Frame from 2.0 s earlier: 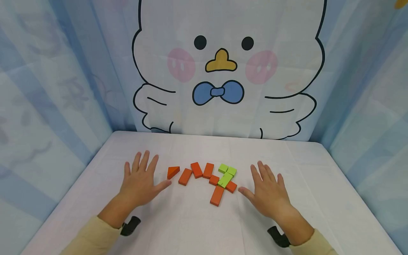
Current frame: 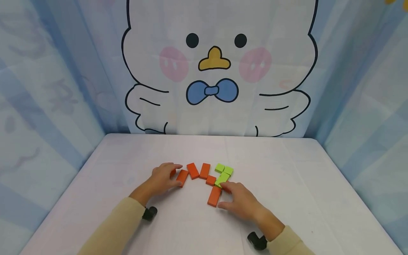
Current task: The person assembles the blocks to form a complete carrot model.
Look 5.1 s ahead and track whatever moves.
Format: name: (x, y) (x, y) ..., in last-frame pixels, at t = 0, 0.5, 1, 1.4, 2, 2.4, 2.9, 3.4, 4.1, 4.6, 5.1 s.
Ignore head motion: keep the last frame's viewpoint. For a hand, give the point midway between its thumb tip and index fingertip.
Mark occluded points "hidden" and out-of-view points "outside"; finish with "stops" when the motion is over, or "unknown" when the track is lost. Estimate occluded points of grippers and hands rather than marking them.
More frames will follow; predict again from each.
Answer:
orange rectangular block: (182, 177) (183, 178) (181, 184) (180, 189) (179, 195) (178, 196) (176, 197) (170, 197) stops
orange rectangular block: (214, 196) (214, 196) (212, 198) (211, 199) (206, 200) (197, 199) (187, 199) (179, 198) stops
left hand: (184, 175) (186, 177) (184, 184) (185, 189) (182, 194) (181, 194) (179, 195) (174, 195) (178, 195) stops
right hand: (219, 193) (218, 196) (216, 197) (214, 198) (208, 198) (199, 197) (189, 195) (183, 195) (184, 192) (199, 170) (194, 168)

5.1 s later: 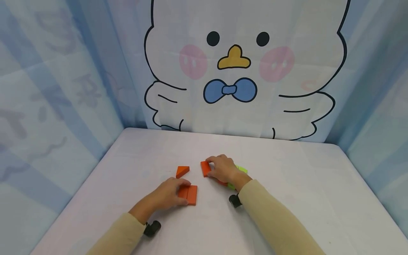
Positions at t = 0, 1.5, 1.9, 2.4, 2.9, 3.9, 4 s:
orange rectangular block: (206, 169) (205, 195) (205, 196) stops
right hand: (208, 167) (205, 192) (206, 194) (207, 197) (207, 198) (236, 179) (236, 179)

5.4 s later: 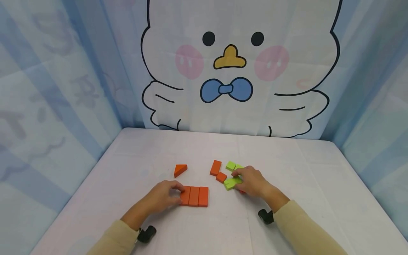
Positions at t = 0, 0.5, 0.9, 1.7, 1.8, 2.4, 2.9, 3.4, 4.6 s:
green rectangular block: (233, 183) (232, 183) (218, 181) (199, 180) (199, 180) (195, 182) stops
right hand: (234, 180) (233, 181) (220, 180) (200, 178) (200, 178) (197, 179) (201, 177) (221, 174) (234, 166)

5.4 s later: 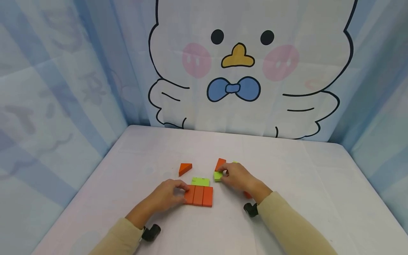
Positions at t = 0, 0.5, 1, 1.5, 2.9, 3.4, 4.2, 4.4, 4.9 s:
right hand: (221, 174) (220, 174) (219, 175) (217, 176) (228, 167) (240, 165) (239, 167) (238, 165) (235, 166)

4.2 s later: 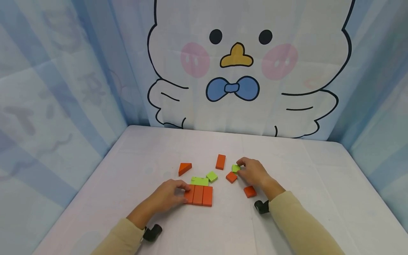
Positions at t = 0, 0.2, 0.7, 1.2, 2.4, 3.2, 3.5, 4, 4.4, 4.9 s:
green square block: (236, 169) (235, 168) (234, 168) (223, 165) (192, 171) stops
right hand: (239, 166) (238, 165) (234, 166) (223, 162) (192, 168) (191, 170) (194, 169) (217, 170) (227, 174) (230, 177)

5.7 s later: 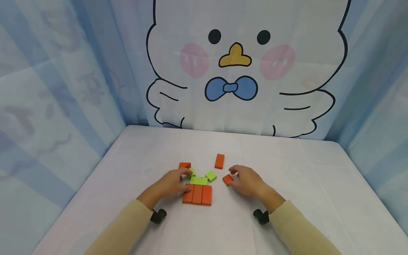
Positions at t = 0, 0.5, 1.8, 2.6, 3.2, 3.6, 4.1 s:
orange square block: (228, 180) (226, 182) (192, 208) stops
right hand: (230, 176) (229, 179) (195, 207) (212, 190) (249, 184) (246, 183) (245, 184)

